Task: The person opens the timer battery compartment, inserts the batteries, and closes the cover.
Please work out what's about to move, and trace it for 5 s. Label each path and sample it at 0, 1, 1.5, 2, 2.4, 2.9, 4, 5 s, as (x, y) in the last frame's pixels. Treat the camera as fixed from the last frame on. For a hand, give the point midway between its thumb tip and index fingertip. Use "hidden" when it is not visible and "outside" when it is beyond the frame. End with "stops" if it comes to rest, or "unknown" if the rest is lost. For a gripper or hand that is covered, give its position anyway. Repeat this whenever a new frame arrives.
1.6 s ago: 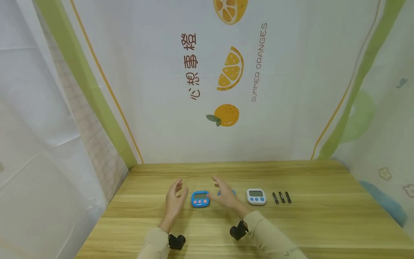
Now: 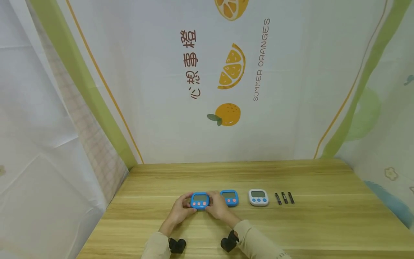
blue digital timer: (200, 201) (212, 180) (217, 177) (217, 173) (217, 174) (219, 182) stops
blue battery cover: hidden hidden hidden (219, 167) (221, 168) (226, 179) stops
left hand: (191, 202) (203, 181) (207, 177) (208, 176) (208, 173) (213, 175) (212, 175) (212, 178)
right hand: (202, 201) (216, 181) (222, 178) (222, 175) (221, 178) (221, 176) (223, 176) (221, 180)

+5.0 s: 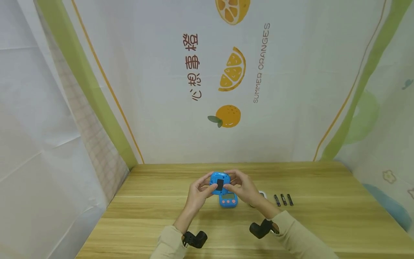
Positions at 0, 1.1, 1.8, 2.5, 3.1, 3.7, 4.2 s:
blue battery cover: (227, 182) (231, 183) (239, 196) (234, 222) (233, 228) stops
right hand: (221, 180) (227, 179) (234, 194) (228, 221) (228, 225) (251, 204) (287, 190)

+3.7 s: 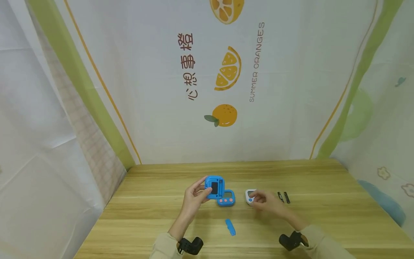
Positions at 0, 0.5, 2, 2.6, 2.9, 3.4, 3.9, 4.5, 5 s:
blue digital timer: (215, 187) (214, 188) (216, 190) (216, 191) (217, 191) (218, 191) (218, 191) (220, 192) (221, 192)
black AAA battery: (287, 197) (287, 197) (292, 195) (272, 182) (257, 181) (235, 189) (228, 193) stops
left hand: (205, 182) (206, 183) (206, 186) (207, 187) (208, 187) (210, 187) stops
right hand: (248, 202) (284, 188) (288, 198) (269, 183) (253, 182) (232, 190) (224, 194) (224, 196) (224, 191)

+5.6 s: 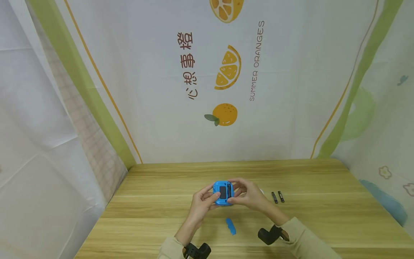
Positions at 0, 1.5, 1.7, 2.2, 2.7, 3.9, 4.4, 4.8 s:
blue battery cover: (231, 226) (231, 226) (230, 225) (232, 223) (233, 217) (227, 190) (226, 191) (228, 193)
right hand: (225, 192) (226, 224) (225, 226) (227, 224) (228, 212) (223, 186) (223, 187) (225, 190)

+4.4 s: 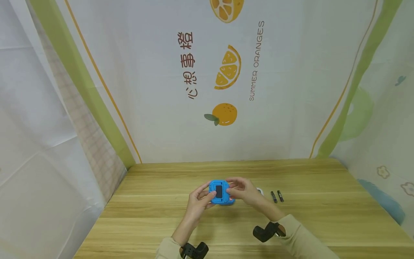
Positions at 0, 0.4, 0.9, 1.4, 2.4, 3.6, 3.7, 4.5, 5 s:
blue digital timer: (219, 191) (221, 192) (218, 187) (218, 186) (223, 191) (201, 192) (199, 192) (196, 194) (196, 194)
left hand: (210, 188) (212, 189) (210, 185) (209, 187) (212, 189) (193, 193) (192, 194) (188, 199) (187, 196)
right hand: (223, 186) (224, 189) (223, 188) (223, 190) (224, 193) (203, 195) (202, 195) (200, 197) (202, 194)

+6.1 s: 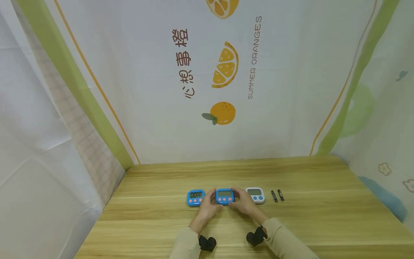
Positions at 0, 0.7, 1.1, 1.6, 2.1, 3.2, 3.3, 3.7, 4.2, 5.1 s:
blue digital timer: (224, 196) (224, 194) (224, 191) (222, 193) (222, 193) (221, 188) (220, 188) (219, 191) stops
blue battery cover: hidden hidden hidden hidden (223, 184) (228, 183) (227, 185) (226, 188) (228, 189) (230, 192)
left hand: (216, 198) (216, 194) (215, 191) (216, 193) (213, 191) (214, 186) (214, 185) (212, 186) stops
right hand: (226, 197) (227, 194) (229, 191) (230, 191) (229, 188) (224, 186) stops

